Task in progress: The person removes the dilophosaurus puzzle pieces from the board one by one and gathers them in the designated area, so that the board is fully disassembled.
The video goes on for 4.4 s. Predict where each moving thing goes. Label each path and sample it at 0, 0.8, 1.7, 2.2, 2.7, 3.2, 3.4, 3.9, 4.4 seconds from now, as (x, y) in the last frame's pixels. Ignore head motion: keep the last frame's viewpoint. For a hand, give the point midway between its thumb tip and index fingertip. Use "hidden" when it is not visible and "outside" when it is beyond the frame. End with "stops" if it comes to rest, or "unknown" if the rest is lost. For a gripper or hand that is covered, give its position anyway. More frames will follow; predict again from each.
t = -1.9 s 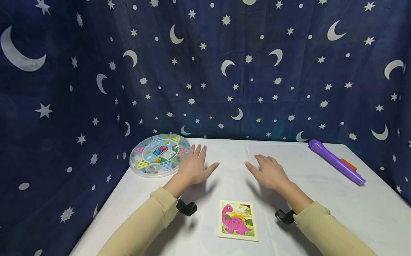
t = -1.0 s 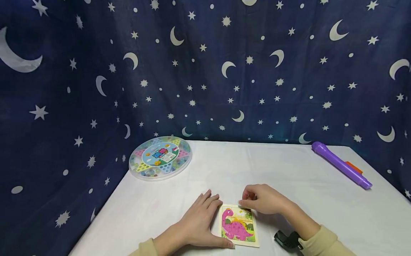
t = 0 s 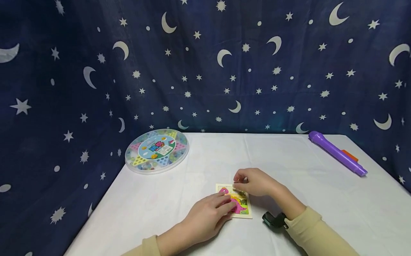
puzzle piece with pink dinosaur head: (223, 191) (223, 191) (216, 197) (215, 193) (216, 192) (220, 191) (229, 185) (245, 174) (247, 174)
right hand: (236, 187) (224, 192) (221, 193) (221, 192) (220, 190) (221, 185) (229, 177) (246, 170) (251, 169)

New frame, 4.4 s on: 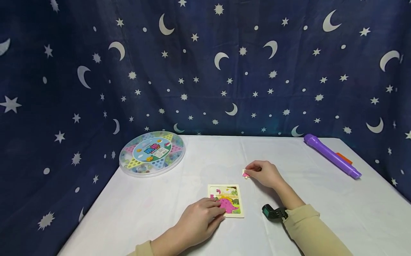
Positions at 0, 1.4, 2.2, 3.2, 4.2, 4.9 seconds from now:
right hand: (248, 171) (228, 184) (226, 193) stops

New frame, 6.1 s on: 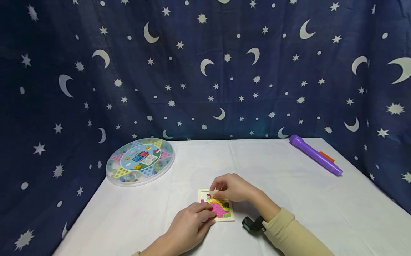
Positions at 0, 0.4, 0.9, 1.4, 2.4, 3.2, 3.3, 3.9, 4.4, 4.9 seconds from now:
pale puzzle piece with pink tab: (213, 194) (212, 194) (214, 191) (222, 184) (247, 175) (250, 175) stops
left hand: (217, 220) (217, 220) (217, 219) (217, 218) (217, 218) (217, 216) (216, 216) (219, 214) (220, 210) (221, 210)
right hand: (214, 197) (214, 196) (215, 194) (225, 183) (249, 174) (254, 174) (255, 174) (247, 170) (236, 177) (230, 183)

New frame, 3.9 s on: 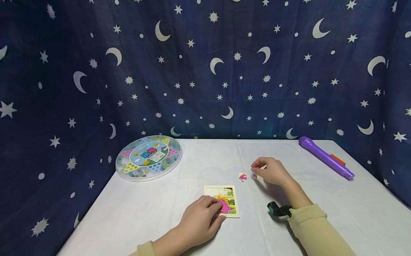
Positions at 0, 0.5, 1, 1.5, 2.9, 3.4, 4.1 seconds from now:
right hand: (254, 170) (243, 177) (237, 182) (233, 189) stops

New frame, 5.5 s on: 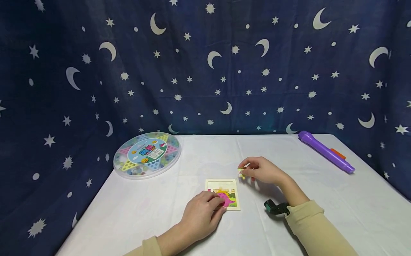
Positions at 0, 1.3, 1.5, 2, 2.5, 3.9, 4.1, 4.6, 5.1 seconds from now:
puzzle piece with green and brown tree: (242, 174) (277, 173) stops
left hand: (227, 207) (225, 206) (225, 207) (223, 210) (222, 211) (222, 217) stops
right hand: (243, 172) (278, 171) (278, 172) (275, 168) (242, 175) (219, 196) stops

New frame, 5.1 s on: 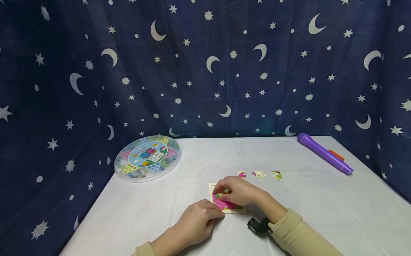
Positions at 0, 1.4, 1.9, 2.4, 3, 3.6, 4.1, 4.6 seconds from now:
dinosaur puzzle board: (227, 198) (227, 198) (227, 198) (223, 195) (218, 190) (216, 188) (216, 188) (219, 191)
puzzle piece with pink dinosaur neck: (217, 196) (216, 195) (218, 193) (232, 186) (240, 181) (242, 187) (242, 187) hidden
left hand: (222, 218) (222, 219) (222, 218) (220, 215) (214, 208) (212, 206) (216, 205) (217, 209)
right hand: (218, 198) (217, 195) (220, 192) (235, 185) (244, 180) (246, 185) (247, 186) (227, 186)

